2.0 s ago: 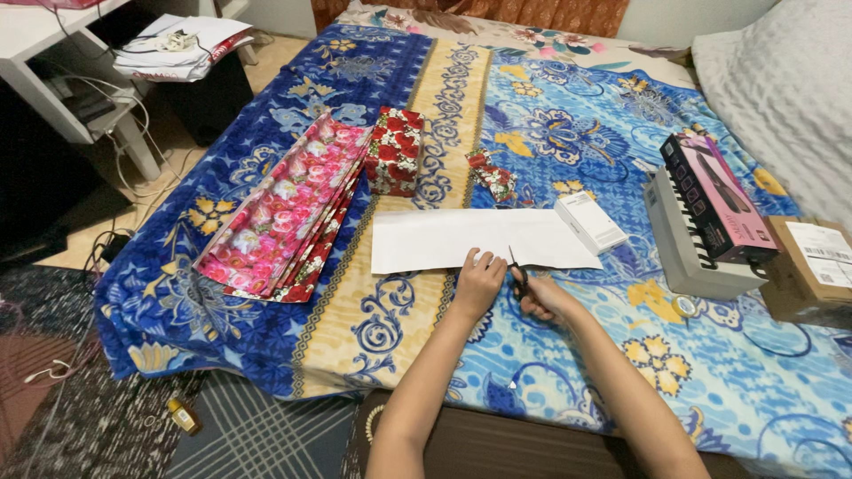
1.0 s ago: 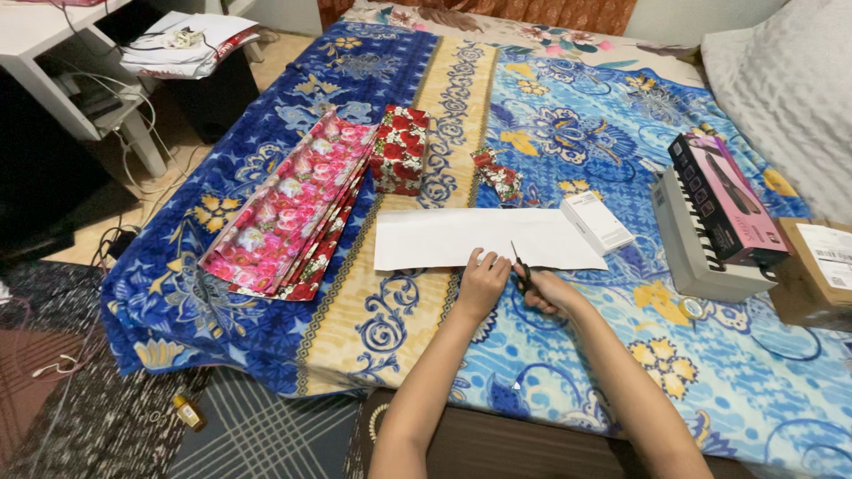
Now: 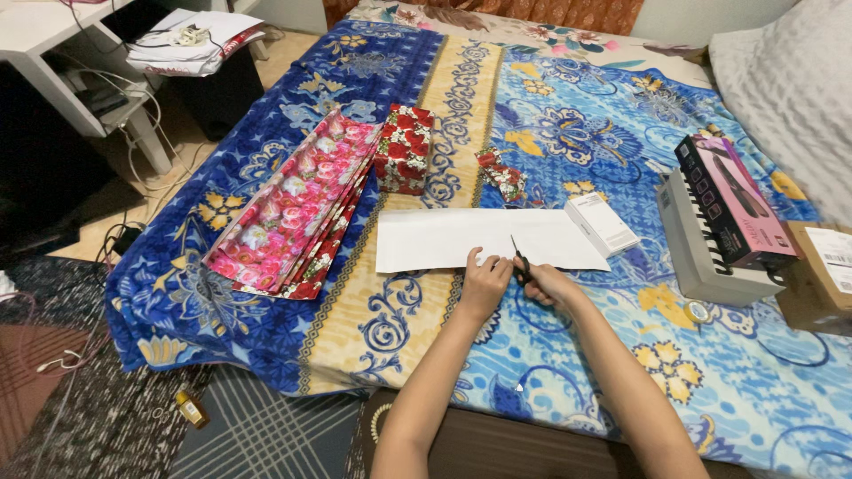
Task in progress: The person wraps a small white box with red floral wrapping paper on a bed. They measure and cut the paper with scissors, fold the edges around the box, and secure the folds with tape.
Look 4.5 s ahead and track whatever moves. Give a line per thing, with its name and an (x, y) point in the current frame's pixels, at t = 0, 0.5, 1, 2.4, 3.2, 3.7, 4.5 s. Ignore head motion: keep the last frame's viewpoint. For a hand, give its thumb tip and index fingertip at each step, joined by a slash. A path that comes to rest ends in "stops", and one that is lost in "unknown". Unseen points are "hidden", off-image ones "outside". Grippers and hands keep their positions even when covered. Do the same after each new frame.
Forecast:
black and green scissors: (520, 263) (519, 259) (518, 256) (512, 243) (510, 244) (509, 244) (505, 234)
left hand: (506, 273)/(509, 264) (506, 273)/(509, 263) (504, 268)/(512, 253) (503, 268)/(508, 259) (497, 237)/(484, 213) stops
right hand: (517, 258)/(524, 282) (516, 252)/(531, 276) (516, 249)/(525, 274) (506, 240)/(526, 262) (506, 240)/(519, 262) (503, 242)/(515, 262) (501, 233)/(510, 254)

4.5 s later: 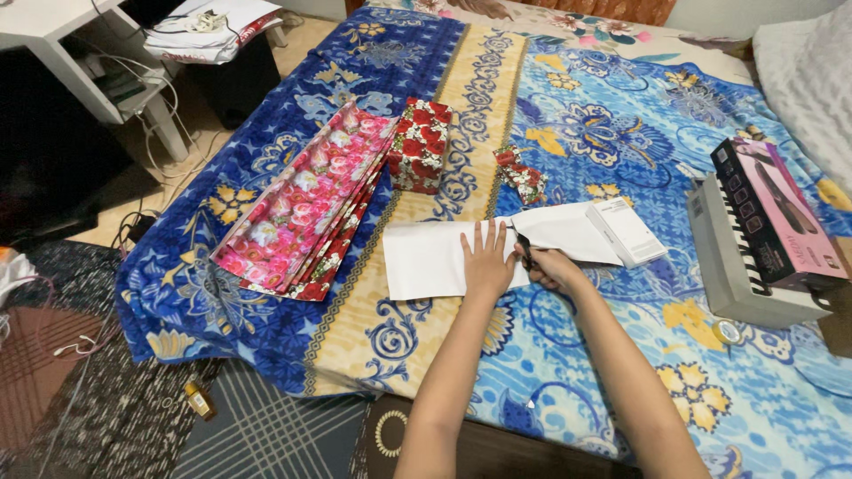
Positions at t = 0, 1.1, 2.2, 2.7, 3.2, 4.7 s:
black and green scissors: (523, 245) (522, 243) (519, 237) (548, 286) (675, 270) (702, 290)
small white phone box: (628, 232) (628, 232) (628, 232) (628, 232) (628, 232) (545, 271)
white-backed floral wrapping paper sheet: (453, 258) (452, 259) (451, 260) (454, 261) (438, 286) (540, 274)
left hand: (515, 254)/(502, 223) (516, 253)/(506, 224) (515, 255)/(506, 225) (517, 253)/(500, 237) (518, 321)/(504, 276) (524, 266)/(508, 259)
right hand: (519, 244)/(528, 267) (518, 243)/(532, 266) (514, 241)/(524, 262) (558, 294)/(557, 315) (666, 270)/(684, 262) (570, 290)/(571, 272)

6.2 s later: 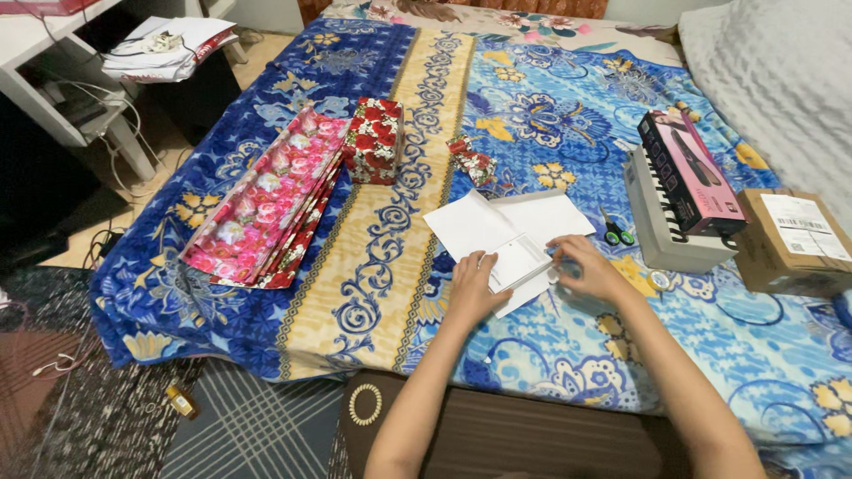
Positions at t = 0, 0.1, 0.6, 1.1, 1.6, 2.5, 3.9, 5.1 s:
small white phone box: (513, 262) (512, 262) (506, 264) (497, 267) (501, 265) (511, 260) (469, 242) (496, 255)
white-backed floral wrapping paper piece: (549, 218) (549, 218) (549, 218) (549, 218) (549, 218) (549, 218) (557, 230) (555, 253)
left hand: (509, 294)/(494, 256) (508, 293)/(495, 256) (518, 303)/(502, 276) (462, 265)/(455, 250) (476, 269)/(466, 253) (508, 287)/(484, 246) (477, 267)/(452, 220) (490, 282)/(493, 240)
right hand: (559, 279)/(558, 264) (554, 294)/(554, 278) (536, 280)/(530, 267) (534, 277)/(526, 264) (536, 280)/(534, 273) (550, 279)/(555, 267) (598, 227)/(603, 222) (587, 259)/(595, 251)

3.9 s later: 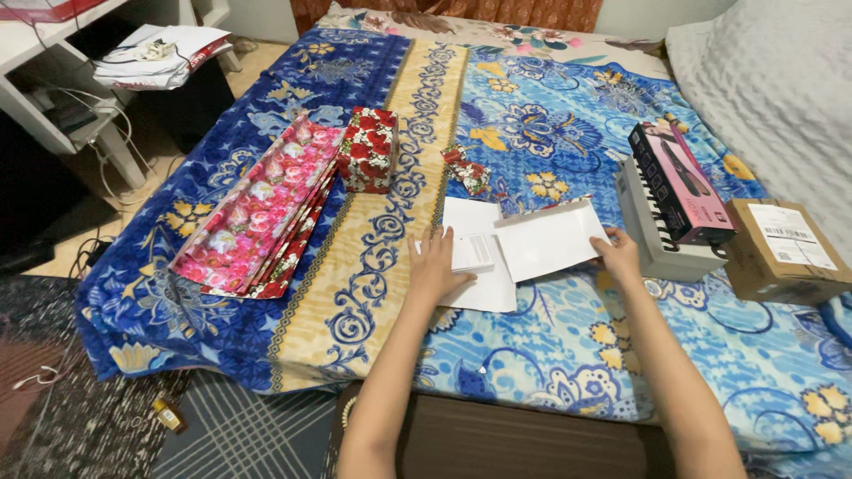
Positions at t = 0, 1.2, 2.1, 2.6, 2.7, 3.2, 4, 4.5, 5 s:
small white phone box: (465, 251) (493, 266) (487, 266) (489, 266) (488, 268) (488, 268) (466, 256) (449, 256) (449, 256)
white-backed floral wrapping paper piece: (551, 239) (550, 262) (554, 259) (556, 260) (553, 259) (527, 231) (543, 219) (557, 234) (564, 214)
left hand: (473, 276)/(448, 229) (485, 291)/(488, 249) (483, 291)/(486, 248) (483, 291)/(487, 250) (483, 292)/(487, 251) (483, 292)/(487, 252) (470, 283)/(466, 239) (517, 253)/(509, 242) (506, 230)/(501, 229)
right hand: (591, 236)/(596, 232) (580, 269)/(588, 260) (595, 260)/(606, 252) (567, 268)/(564, 262) (552, 271)/(554, 263) (520, 268)/(521, 256) (559, 244)/(549, 245) (579, 250)/(570, 246) (563, 256)/(568, 263)

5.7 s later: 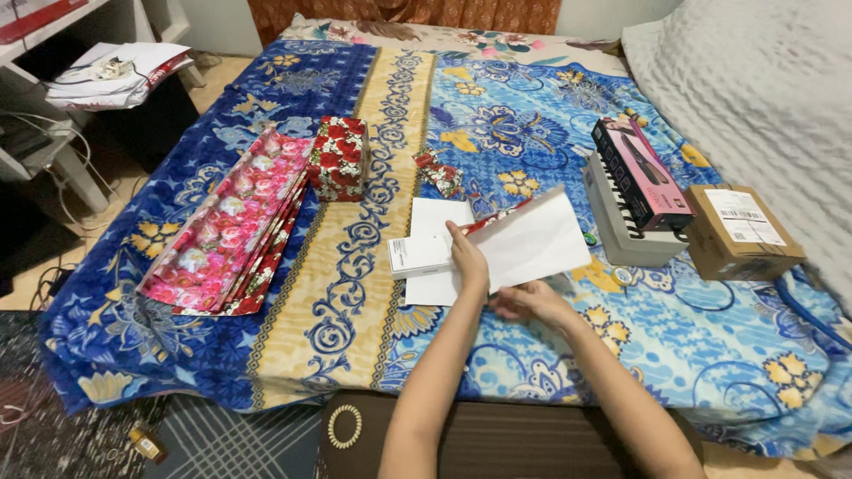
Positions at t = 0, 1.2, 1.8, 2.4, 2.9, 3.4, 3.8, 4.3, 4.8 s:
white-backed floral wrapping paper piece: (530, 241) (534, 276) (527, 276) (530, 281) (534, 295) (532, 297) (528, 297) (533, 277) (525, 264)
left hand: (448, 225)/(476, 232) (482, 241)/(487, 235) (515, 241)/(510, 235) (524, 251)/(526, 247) (516, 262)/(515, 254) (502, 256)/(504, 251) (488, 260)/(485, 259) (519, 270)/(489, 221) (485, 248)/(489, 250)
right hand: (504, 291)/(499, 297) (564, 240)/(553, 233) (570, 247)/(556, 245) (536, 251)/(536, 252) (548, 248)/(544, 250) (565, 245)/(553, 242) (562, 237)/(552, 228) (554, 244)/(552, 227) (580, 235)/(592, 238)

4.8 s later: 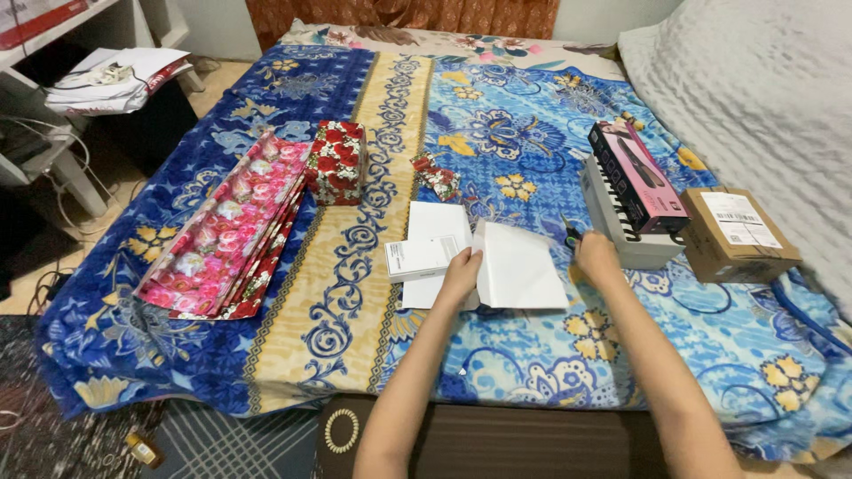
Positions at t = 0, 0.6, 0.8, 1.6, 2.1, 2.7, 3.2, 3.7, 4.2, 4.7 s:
black and green scissors: (571, 236) (572, 236) (581, 231) (516, 266) (518, 266) (518, 267) (520, 266) (523, 265) (524, 261) (526, 253)
white-backed floral wrapping paper piece: (519, 267) (509, 250) (512, 231) (529, 195) (533, 196) (534, 195) (535, 195) (543, 199) (544, 199) (550, 204)
left hand: (479, 252)/(483, 254) (464, 242)/(470, 243) (465, 227)/(465, 231) (482, 202)/(483, 204) (484, 203)/(487, 203) (483, 203)/(487, 204) (484, 202)/(486, 203) (493, 204)/(493, 207) (495, 203)/(499, 206) (500, 206)/(503, 207)
right hand: (573, 238)/(585, 242) (576, 234)/(586, 233) (573, 236)/(576, 242) (520, 278)/(518, 293) (522, 273)/(519, 289) (519, 279)/(519, 290) (520, 282)/(514, 283) (522, 278)/(519, 283) (524, 271)/(516, 274) (524, 265)/(518, 272)

